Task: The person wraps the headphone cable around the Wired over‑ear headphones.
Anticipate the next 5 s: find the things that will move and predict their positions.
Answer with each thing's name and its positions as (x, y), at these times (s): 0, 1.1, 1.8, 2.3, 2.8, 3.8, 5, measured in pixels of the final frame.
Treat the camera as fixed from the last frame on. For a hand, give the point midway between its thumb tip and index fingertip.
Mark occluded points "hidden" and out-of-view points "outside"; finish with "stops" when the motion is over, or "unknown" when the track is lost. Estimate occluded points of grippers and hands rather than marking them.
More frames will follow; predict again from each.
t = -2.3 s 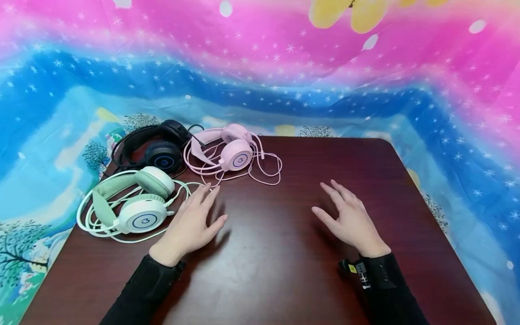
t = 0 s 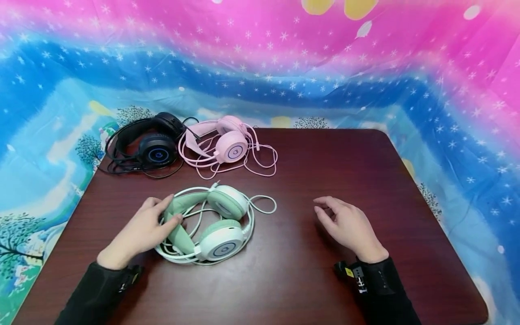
green and white wired headphones: (206, 224) (238, 223) (242, 218) (242, 217) (234, 212) (222, 201) (239, 181)
left hand: (176, 206) (198, 213) (212, 191) (204, 184) (198, 177) (184, 171) (195, 163)
right hand: (317, 208) (313, 214) (316, 214) (318, 216) (306, 205) (309, 205) (259, 232)

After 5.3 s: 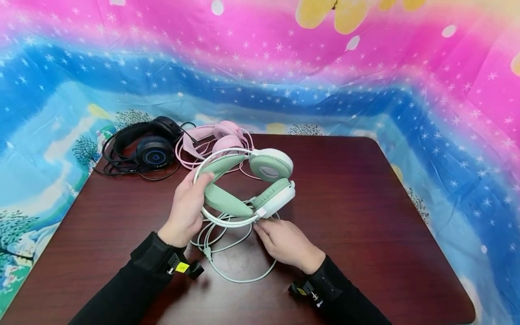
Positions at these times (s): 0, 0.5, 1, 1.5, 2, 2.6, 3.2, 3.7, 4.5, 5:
green and white wired headphones: (244, 187) (238, 179) (193, 149) (232, 180) (238, 200) (230, 208) (246, 225) (248, 203) (243, 180) (217, 158)
left hand: (210, 168) (193, 163) (148, 156) (190, 159) (205, 163) (202, 169) (211, 186) (203, 174) (196, 165) (167, 155)
right hand: (253, 227) (253, 225) (267, 218) (252, 233) (271, 222) (301, 195) (275, 186) unknown

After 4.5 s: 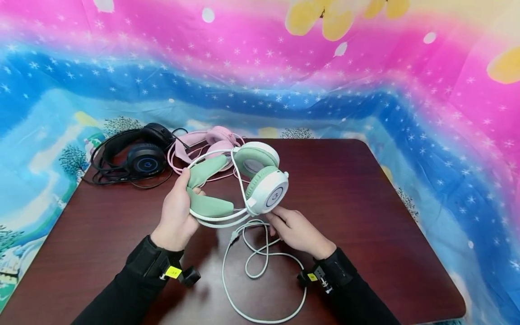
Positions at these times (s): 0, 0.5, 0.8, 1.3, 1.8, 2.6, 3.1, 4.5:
green and white wired headphones: (237, 184) (211, 164) (199, 158) (212, 165) (224, 182) (225, 216) (228, 229) (237, 232)
left hand: (190, 170) (159, 161) (150, 162) (165, 165) (186, 160) (211, 168) (218, 176) (213, 173)
right hand: (267, 219) (268, 219) (276, 211) (261, 235) (264, 227) (271, 206) (271, 197) (265, 197)

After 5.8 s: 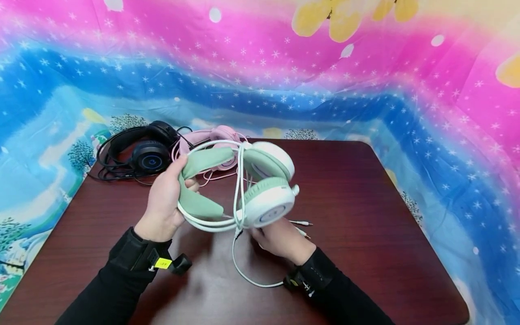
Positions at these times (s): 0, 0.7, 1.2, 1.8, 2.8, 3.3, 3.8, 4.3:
green and white wired headphones: (237, 185) (218, 168) (218, 168) (228, 189) (232, 207) (242, 223) (249, 226) (241, 190)
left hand: (189, 157) (168, 152) (167, 144) (193, 151) (202, 169) (220, 181) (220, 180) (199, 165)
right hand: (252, 227) (248, 230) (251, 239) (264, 217) (289, 197) (285, 185) (274, 190) (272, 208)

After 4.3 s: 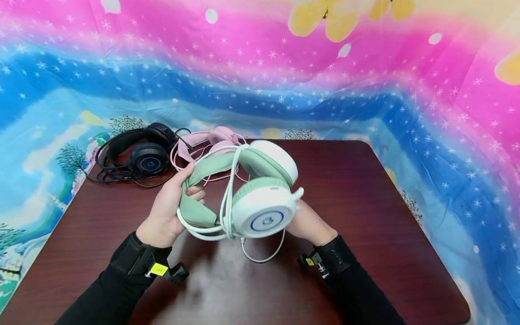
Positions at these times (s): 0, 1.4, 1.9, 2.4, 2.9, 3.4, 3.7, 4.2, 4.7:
green and white wired headphones: (239, 191) (221, 180) (216, 184) (225, 207) (234, 225) (243, 238) (247, 236) (246, 219) (242, 193)
left hand: (197, 167) (172, 160) (174, 156) (199, 168) (215, 181) (223, 191) (220, 186) (212, 175) (198, 163)
right hand: (271, 209) (253, 239) (274, 220) (287, 217) (288, 194) (280, 194) (271, 194) unknown

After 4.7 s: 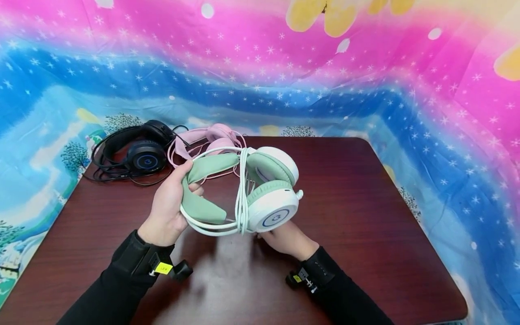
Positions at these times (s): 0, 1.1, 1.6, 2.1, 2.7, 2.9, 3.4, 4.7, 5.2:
green and white wired headphones: (240, 191) (230, 188) (236, 201) (242, 206) (247, 209) (248, 211) (248, 212) (249, 223) (281, 209)
left hand: (195, 162) (190, 164) (200, 174) (213, 181) (220, 192) (218, 196) (213, 200) (204, 212) (205, 212)

